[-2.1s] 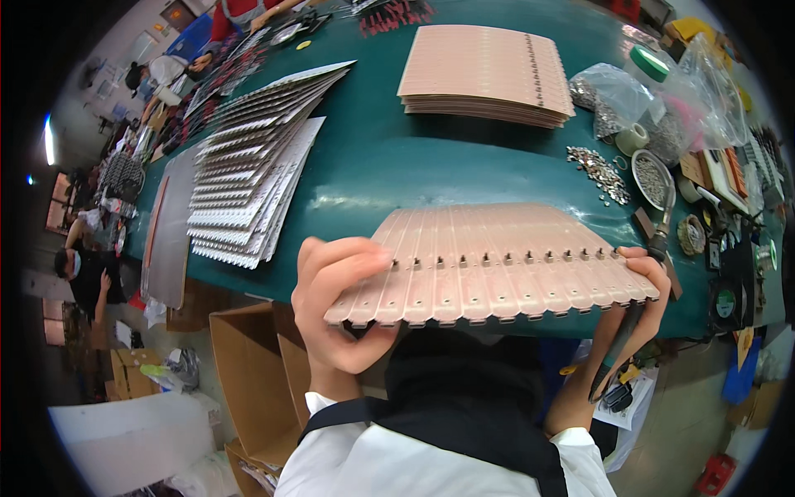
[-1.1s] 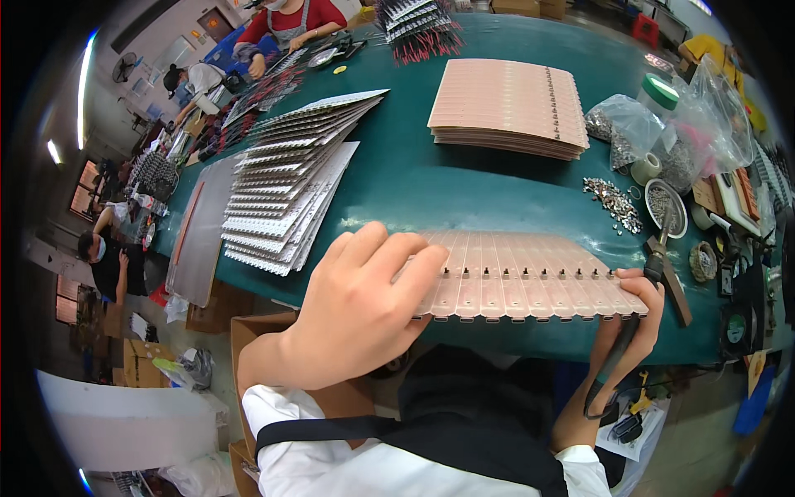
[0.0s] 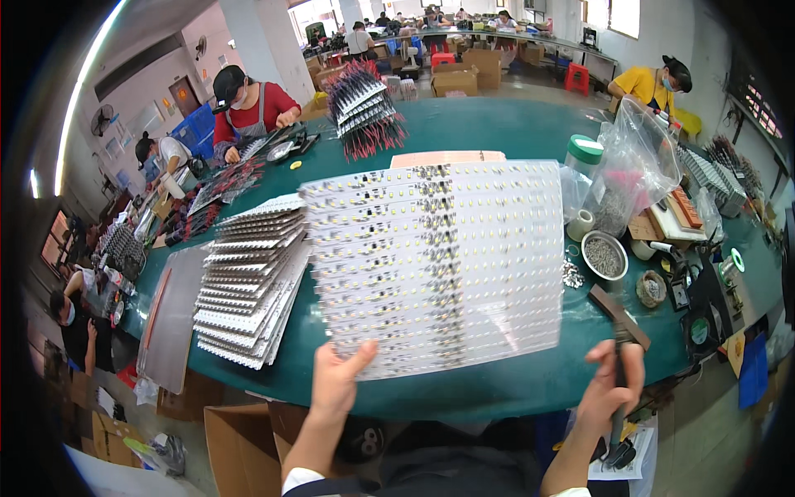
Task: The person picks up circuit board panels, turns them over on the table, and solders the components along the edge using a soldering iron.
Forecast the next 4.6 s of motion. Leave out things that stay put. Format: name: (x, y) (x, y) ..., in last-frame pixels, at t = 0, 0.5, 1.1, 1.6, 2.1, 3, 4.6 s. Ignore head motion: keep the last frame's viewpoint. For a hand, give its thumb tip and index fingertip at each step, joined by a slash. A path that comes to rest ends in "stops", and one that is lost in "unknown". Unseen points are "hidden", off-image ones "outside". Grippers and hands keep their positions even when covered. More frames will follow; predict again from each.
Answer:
LED circuit board panel with pink back: (441, 265) (497, 279) (507, 279) (511, 280) (512, 281) (520, 279) (494, 335)
soldering iron: (620, 360) (518, 382) (515, 383) (524, 382) (525, 382) (525, 382) (627, 347)
left hand: (372, 343)/(370, 325) (430, 340)/(438, 328) (440, 344)/(449, 333) (441, 345)/(451, 332) (447, 347)/(451, 331) (447, 349)/(457, 335) (420, 365)/(429, 326)
right hand: (623, 385)/(615, 349) (511, 392)/(510, 369) (509, 393)/(506, 371) (524, 393)/(523, 370) (521, 393)/(523, 368) (520, 392)/(521, 368) (610, 345)/(618, 325)

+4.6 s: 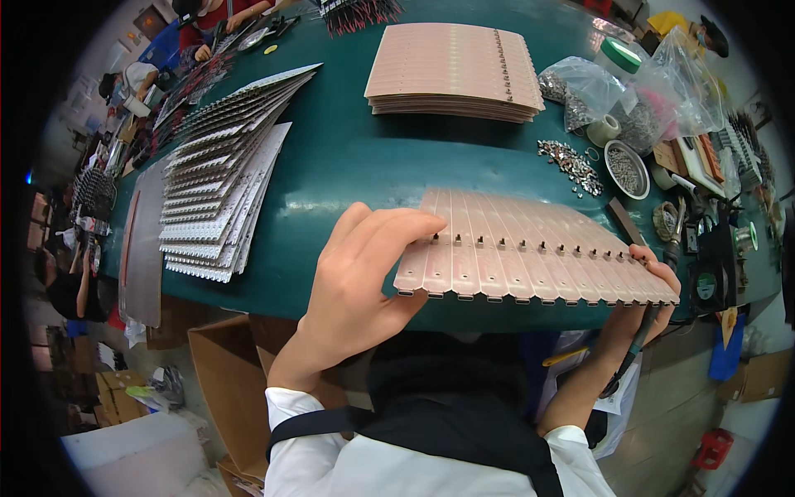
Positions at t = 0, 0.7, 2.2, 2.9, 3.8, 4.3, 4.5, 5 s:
LED circuit board panel with pink back: (519, 244) (515, 246) (513, 251) (519, 255) (545, 168) (557, 167) (558, 168) (553, 177)
soldering iron: (661, 288) (663, 289) (669, 285) (667, 294) (541, 320) (539, 309) (541, 309) (558, 302)
left hand: (420, 277)/(439, 226) (403, 277)/(420, 223) (396, 290)/(441, 252) (392, 294)/(433, 254) (427, 227)/(428, 206) (438, 226)/(441, 211) (437, 228)/(439, 212) (444, 229)/(449, 207)
right hand: (644, 280)/(653, 260) (637, 293)/(651, 263) (615, 300)/(638, 266) (593, 302)/(641, 273) (540, 333)/(545, 302) (534, 319)/(537, 292) (537, 324)/(541, 294) (564, 323)/(567, 288)

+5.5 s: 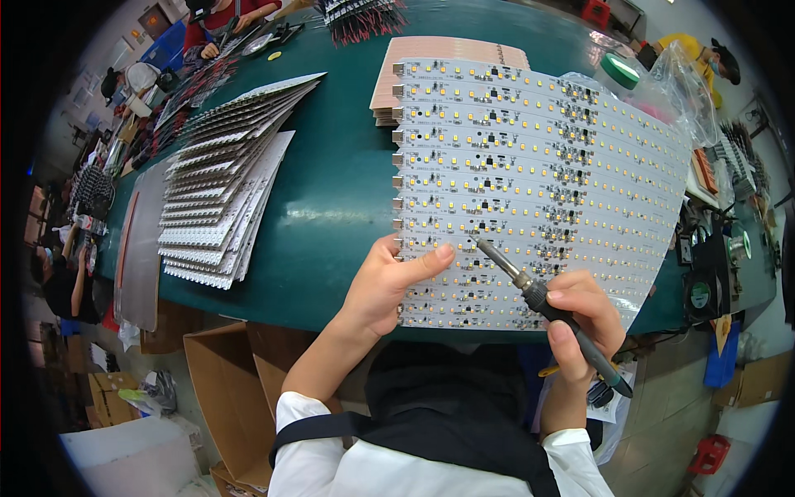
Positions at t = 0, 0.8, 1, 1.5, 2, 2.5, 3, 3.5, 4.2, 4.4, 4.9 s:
LED circuit board panel with pink back: (556, 196) (558, 195) (558, 199) (482, 272) (479, 277) (479, 277) (481, 279) (475, 246) (235, 82) (268, 78) (273, 79)
LED circuit board panel with pink back: (453, 50) (453, 50) (453, 50) (453, 50) (453, 50) (453, 50) (453, 50) (453, 50) (453, 50) (453, 50) (477, 62)
soldering iron: (550, 313) (560, 313) (560, 314) (527, 295) (499, 322) (493, 324) (533, 309) (636, 313) (636, 288) (641, 288) (558, 129)
short piece of solder wire: hidden hidden hidden hidden (426, 286) (433, 289) (382, 290) hidden hidden hidden hidden
left hand: (449, 250)/(458, 232) (449, 253)/(454, 229) (447, 254)/(455, 231) (420, 291)/(424, 287) (406, 283)/(411, 279) (426, 294)/(423, 289) (388, 290)/(383, 281) (382, 277)/(370, 264) (216, 89)/(213, 88) (229, 82)/(229, 93) (367, 81)/(363, 88)
right hand: (551, 327)/(554, 292) (564, 331)/(564, 297) (561, 330)/(563, 296) (521, 301)/(525, 274) (491, 319)/(492, 309) (485, 317)/(485, 309) (533, 309)/(537, 291) (639, 310)/(637, 292) (638, 289)/(632, 272) (641, 288)/(634, 272) (543, 120)/(556, 116)

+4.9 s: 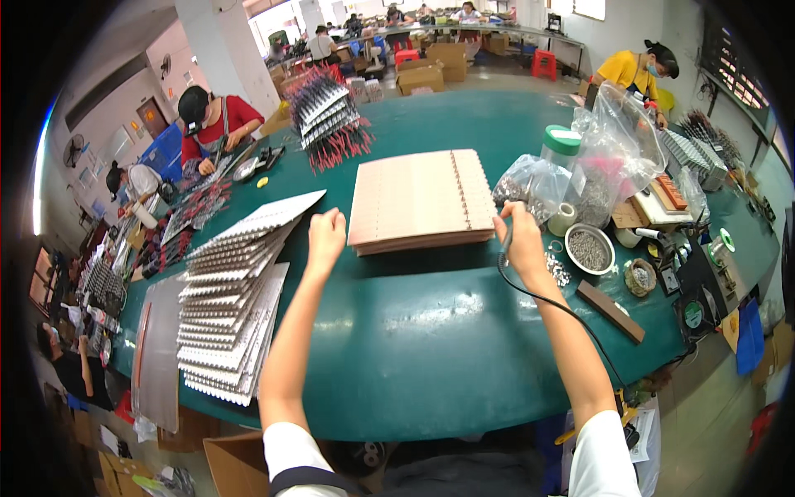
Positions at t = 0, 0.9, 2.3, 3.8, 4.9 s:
LED circuit board panel with pink back: (420, 195) (409, 169) (456, 356) (474, 350) (493, 347)
soldering iron: (512, 224) (516, 229) (618, 347) (614, 348) (607, 349)
left hand: (340, 215)/(339, 221) (316, 208)/(319, 198) (379, 377)/(373, 342) (417, 406)/(422, 358) (406, 380)/(444, 356)
right hand: (497, 220)/(507, 213) (497, 218)/(511, 214) (582, 349)/(598, 336) (579, 351)/(595, 336) (557, 364)/(581, 345)

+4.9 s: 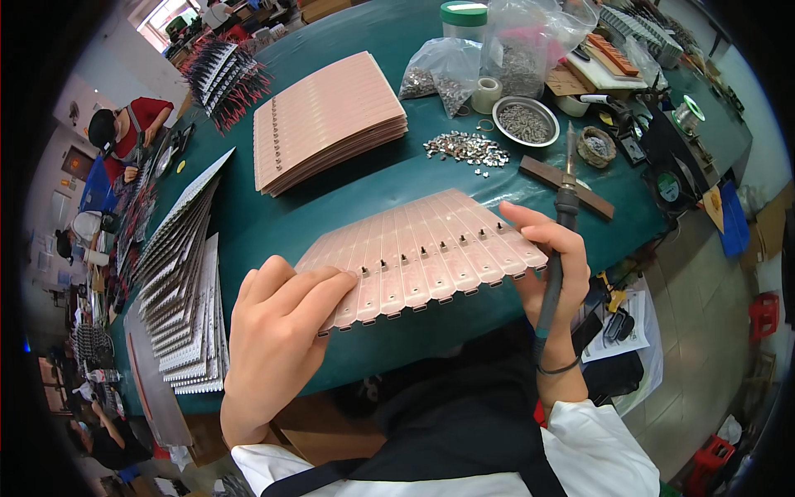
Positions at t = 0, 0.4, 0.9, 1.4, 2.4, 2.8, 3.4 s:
LED circuit board panel with pink back: (193, 196) (193, 196) (193, 196) (193, 196) (323, 320) (359, 263) (372, 261)
LED circuit board panel with pink back: (416, 252) (414, 254) (409, 261) (405, 270) (310, 328) (345, 272) (365, 263)
soldering iron: (563, 230) (560, 230) (551, 231) (563, 245) (578, 252) (554, 250) (498, 283)
left hand: (319, 317)/(345, 279) (320, 328)/(347, 283) (324, 331)/(345, 291) (331, 337)/(343, 300) (263, 395)/(269, 399) (343, 353)/(351, 361) (387, 341)/(397, 346)
right hand: (499, 259)/(526, 230) (501, 255)/(523, 222) (499, 260)/(514, 237) (495, 276)/(524, 244) (541, 258)/(554, 242) (524, 257)/(532, 246) (470, 294)/(479, 286)

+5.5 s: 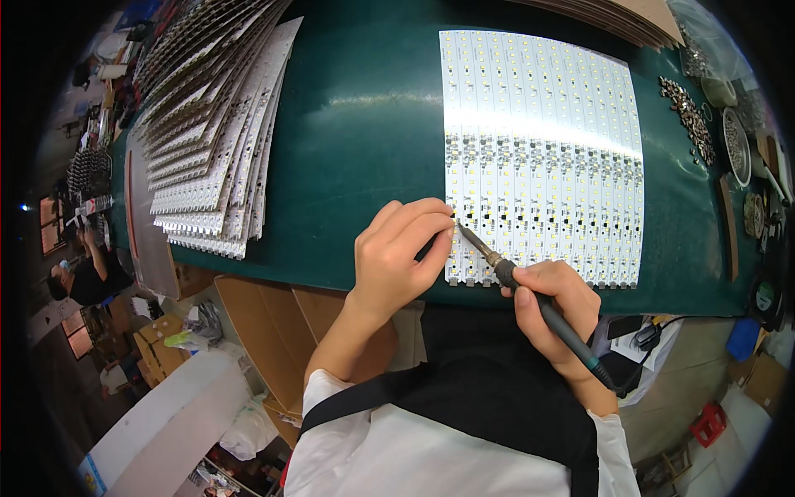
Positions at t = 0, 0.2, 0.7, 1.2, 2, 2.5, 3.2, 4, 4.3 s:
soldering iron: (528, 292) (544, 295) (540, 295) (553, 297) (555, 298) (555, 295) (567, 296) (586, 300) (582, 296)
short piece of solder wire: (455, 220) (456, 220) (469, 218) (471, 220) (486, 221) (486, 220) (501, 221) (510, 222) (516, 221)
left hand: (439, 227)/(444, 221) (436, 229)/(443, 223) (458, 226)/(459, 219) (455, 228)/(459, 222) (474, 227)/(477, 222) (472, 223)/(476, 218) (487, 226)/(490, 221) (494, 225)/(499, 219) (504, 227)/(508, 221)
right hand: (513, 286)/(518, 272) (533, 286)/(538, 271) (529, 285)/(533, 270) (542, 288)/(547, 272) (545, 286)/(549, 273) (545, 284)/(550, 271) (560, 285)/(565, 272) (579, 290)/(584, 278) (574, 285)/(580, 274)

